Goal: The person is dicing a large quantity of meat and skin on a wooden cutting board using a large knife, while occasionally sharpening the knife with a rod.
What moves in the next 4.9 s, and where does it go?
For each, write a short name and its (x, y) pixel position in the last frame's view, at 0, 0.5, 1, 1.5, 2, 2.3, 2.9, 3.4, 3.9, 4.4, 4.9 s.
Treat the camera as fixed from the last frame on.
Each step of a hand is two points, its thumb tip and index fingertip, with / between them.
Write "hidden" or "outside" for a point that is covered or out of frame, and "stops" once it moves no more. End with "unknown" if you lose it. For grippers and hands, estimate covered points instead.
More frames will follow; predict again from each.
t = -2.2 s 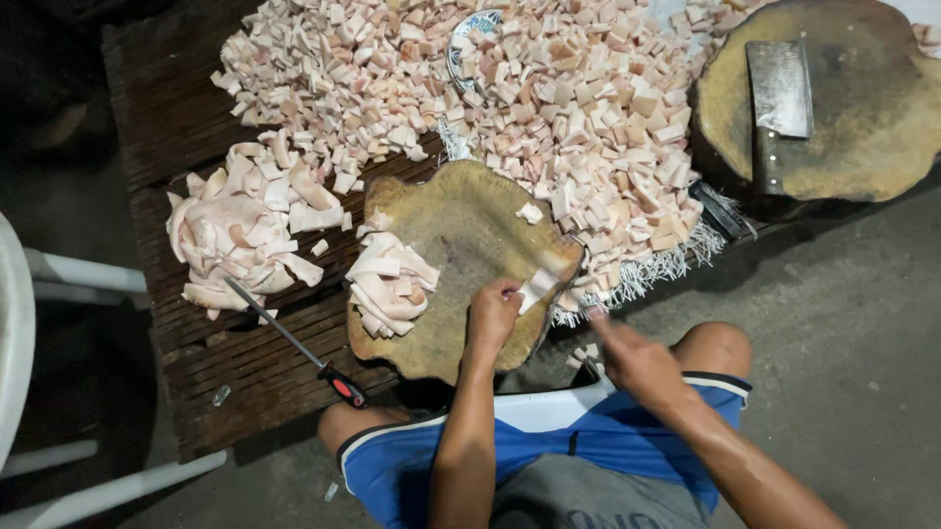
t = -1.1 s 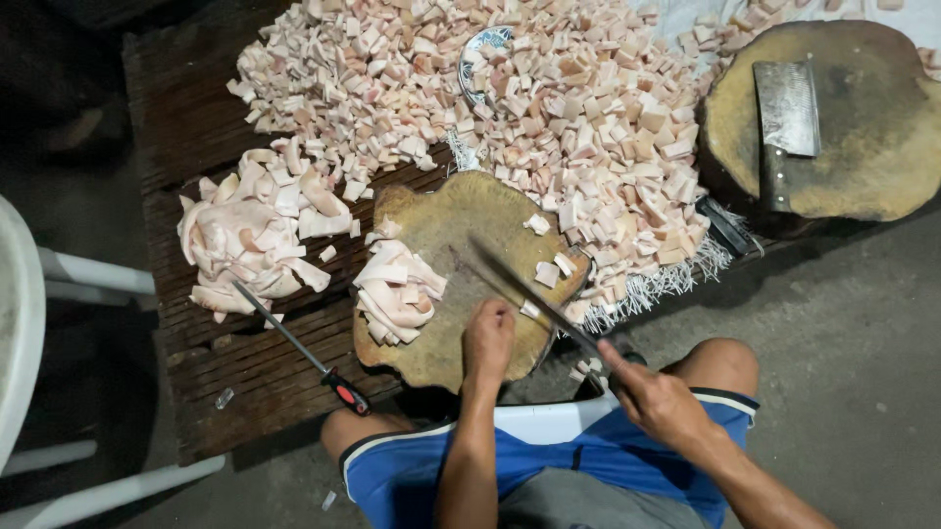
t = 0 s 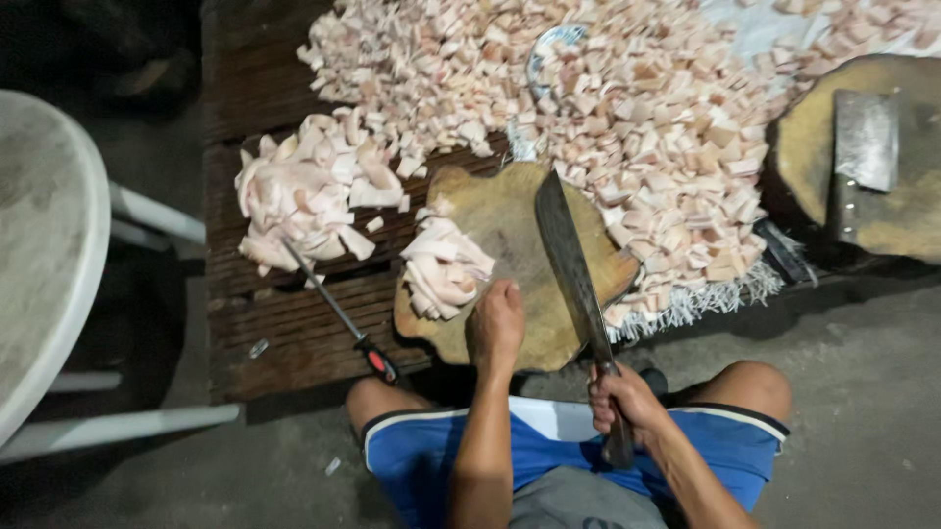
long dark machete knife: (579, 301) (414, 294) (389, 336) (473, 341) (564, 345) (672, 154) (578, 351) (560, 348) (542, 344) (540, 358) (693, 233)
sharpening rod with red and black handle: (340, 312) (331, 320) (338, 337) (489, 355) (569, 316) (603, 349) (561, 319) (517, 349) (563, 326) (551, 313) (541, 349)
left hand: (512, 291)/(509, 288) (391, 332)/(385, 335) (370, 371)/(370, 368) (474, 431)/(474, 431) (522, 395)/(515, 383) (527, 427)/(524, 407) (519, 401)/(514, 395) (494, 422)/(492, 426) (518, 392)/(516, 379) (512, 387)/(508, 385) (496, 423)/(490, 421)
right hand: (596, 391)/(596, 381) (470, 384)/(464, 367) (461, 400)/(461, 378) (666, 333)/(676, 318) (600, 424)/(595, 399) (629, 349)/(629, 339) (600, 419)/(605, 415) (691, 350)/(699, 332) (600, 458)/(599, 444) (605, 451)/(610, 430) (712, 344)/(728, 334)

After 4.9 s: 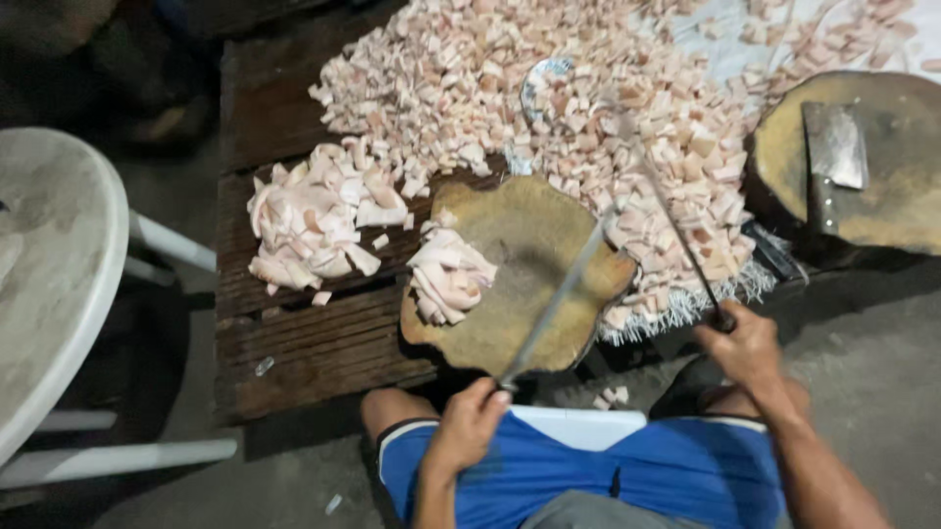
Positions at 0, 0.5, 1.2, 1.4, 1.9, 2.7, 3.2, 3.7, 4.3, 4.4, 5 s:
long dark machete knife: (676, 228) (588, 345) (488, 333) (517, 318) (575, 288) (617, 244) (645, 216) (418, 337) (356, 293) (347, 288) (357, 284)
sharpening rod with red and black handle: (544, 319) (585, 306) (586, 307) (555, 314) (563, 289) (538, 293) (505, 290) (431, 308) (358, 323) (375, 332) (383, 313)
left hand: (502, 396)/(496, 397) (526, 377)/(521, 367) (530, 385)/(524, 388) (509, 385)/(508, 382) (516, 362)/(514, 358) (514, 360)/(510, 365) (482, 370)/(479, 380) (427, 395)/(433, 413) (386, 368)/(385, 374) (393, 366)/(390, 374) (339, 308)/(317, 313)
right hand: (699, 328)/(713, 319) (619, 437)/(618, 420) (615, 369)/(619, 359) (703, 332)/(712, 315) (614, 398)/(614, 386) (601, 413)/(603, 401) (688, 312)/(704, 295) (517, 323)/(511, 305) (448, 304)/(444, 287) (434, 304)/(429, 285) (430, 309)/(435, 294)

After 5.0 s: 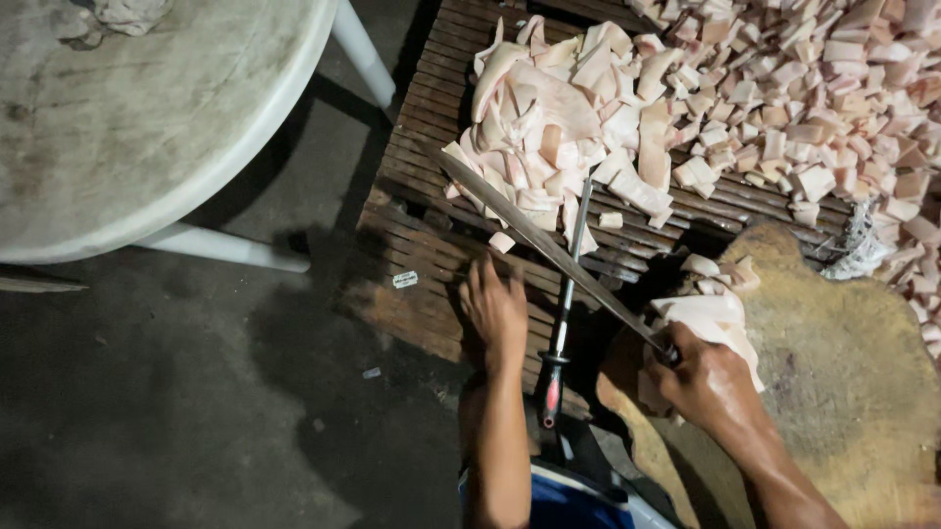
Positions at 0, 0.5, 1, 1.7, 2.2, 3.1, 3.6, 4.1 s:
long dark machete knife: (562, 259) (572, 249) (779, 277) (935, 506) outside outside outside (921, 517)
small square pork skin piece: (501, 242) (511, 239) (668, 331) outside outside hidden hidden hidden
long pale pork skin strip: hidden hidden hidden hidden hidden (774, 343) (854, 437) (852, 482)
left hand: (518, 267)/(486, 253) (522, 245)/(508, 235) (666, 333)/(662, 311) (877, 516)/(908, 515) (927, 482)/(936, 461) (758, 345)/(757, 332) (867, 443)/(867, 420) (794, 481)/(810, 439)
right hand: (650, 362)/(665, 344) (656, 362)/(668, 347) (779, 468)/(784, 431) outside outside outside outside outside

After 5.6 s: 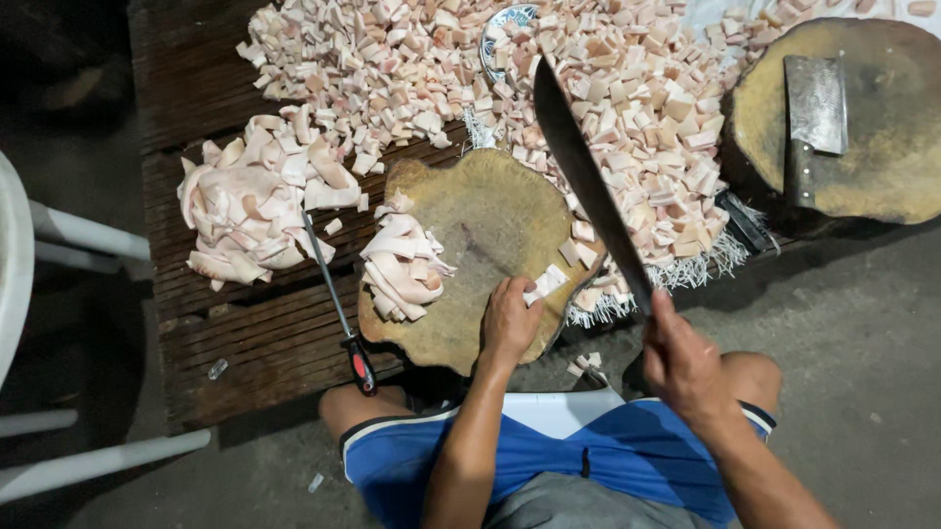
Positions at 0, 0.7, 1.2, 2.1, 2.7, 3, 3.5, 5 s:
long dark machete knife: (606, 213) (538, 275) (549, 293) (583, 255) (578, 261) (604, 206) (610, 239) (623, 213)
small bunch of pork skin strips: (404, 266) (404, 266) (412, 250) (459, 254) (453, 264) stops
ragged pork skin scrap: (394, 206) (394, 206) (394, 206) (394, 206) (403, 197) (400, 180) (568, 234) (574, 257)
left hand: (539, 300)/(530, 286) (541, 303)/(528, 286) (422, 260)/(408, 212) (502, 270)/(486, 238) (402, 217)/(392, 206) (405, 192)/(402, 185) (557, 267)/(563, 231) (555, 263)/(549, 263)
right hand: (652, 344)/(657, 293) (611, 357)/(594, 307) (626, 371)/(606, 318) (635, 330)/(628, 284) (634, 339)/(624, 289) (661, 294)/(649, 241) (648, 314)/(649, 269) (660, 334)/(666, 286)

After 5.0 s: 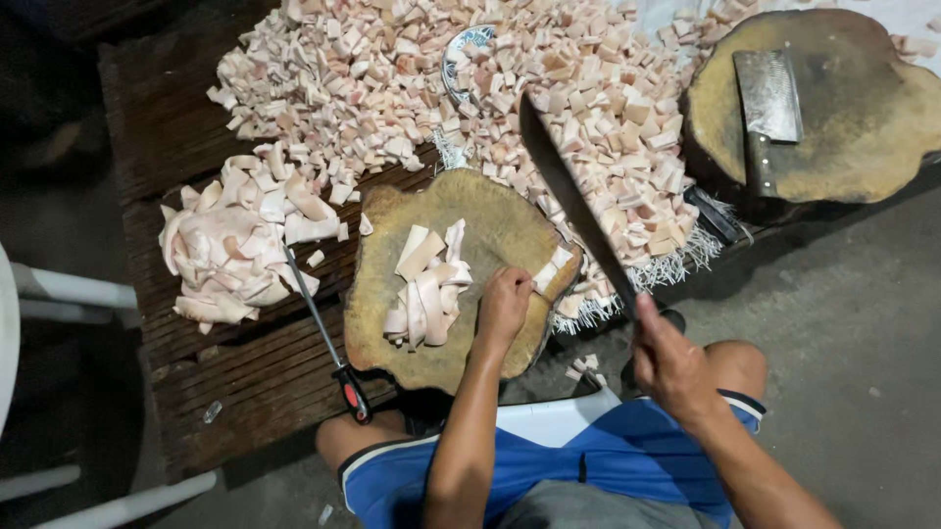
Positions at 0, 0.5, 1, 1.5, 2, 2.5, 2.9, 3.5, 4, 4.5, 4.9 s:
long dark machete knife: (591, 228) (555, 285) (571, 252) (586, 259) (578, 232) (593, 217) (580, 231) (560, 256) (568, 248) (581, 247) (606, 197)
wide pork skin strip: (422, 256) (422, 256) (426, 245) (542, 256) (549, 272) (546, 271) (538, 278) (535, 280) hidden hidden hidden
flat rectangular pork skin strip: (410, 247) (410, 247) (410, 247) (410, 247) (410, 247) (410, 247) (410, 247) (410, 247) (423, 242) (535, 252) (544, 268)
left hand: (531, 281)/(526, 280) (467, 264)/(468, 251) (432, 254)/(421, 249) (545, 281)/(545, 264) (538, 296)/(534, 274) (540, 291)/(528, 270) (544, 293)/(526, 275) (487, 279)/(483, 264) (423, 253)/(411, 245) (532, 275)/(531, 257) (532, 288)/(527, 262)
right hand: (638, 344)/(639, 296) (629, 368)/(615, 316) (626, 321)/(613, 275) (628, 336)/(625, 294) (627, 337)/(621, 286) (631, 333)/(633, 287) (629, 333)/(627, 287) (617, 350)/(609, 300) (619, 320)/(606, 272) (622, 325)/(619, 282) (645, 322)/(653, 279)

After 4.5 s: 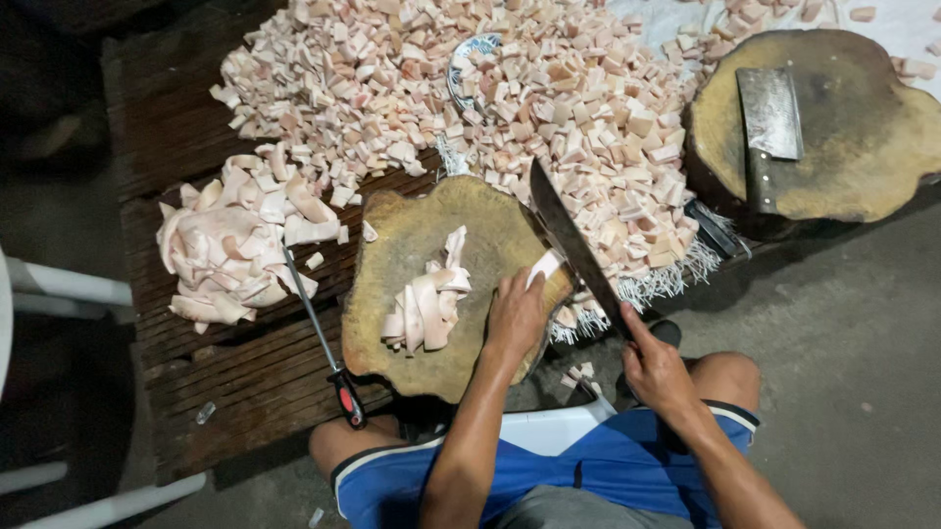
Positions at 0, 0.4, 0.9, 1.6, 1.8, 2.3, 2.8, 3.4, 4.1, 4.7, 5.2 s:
long dark machete knife: (588, 264) (616, 217) (610, 221) (554, 323) (567, 277) (588, 263) (594, 275) (560, 289) (574, 273) (580, 266) (558, 286)
small bunch of pork skin strips: (426, 306) (426, 306) (426, 306) (426, 306) (426, 306) (441, 312) (449, 305) (437, 300) stops
flat rectangular pork skin strip: (543, 269) (551, 284) (543, 290) (543, 298) hidden hidden hidden hidden hidden hidden hidden
long pink pork skin strip: hidden hidden hidden hidden hidden (419, 260) (538, 292) (509, 303) (528, 299) (533, 303) (526, 300)
left hand: (538, 290)/(537, 272) (537, 303)/(533, 276) (543, 306)/(527, 280) (465, 282)/(452, 266) (466, 270)/(453, 264) (414, 246)/(412, 250) (549, 314)/(542, 278) (429, 279)/(426, 271) (523, 324)/(525, 302) (531, 317)/(531, 303) (520, 315)/(507, 292)
right hand: (627, 345)/(626, 301) (651, 344)/(661, 302) (646, 348)/(654, 301) (627, 405)/(610, 350) (626, 366)/(613, 311) (635, 339)/(630, 291) (631, 355)/(633, 311) (613, 366)/(603, 321) (629, 367)/(626, 317) (628, 356)/(623, 306) (627, 366)/(609, 316)

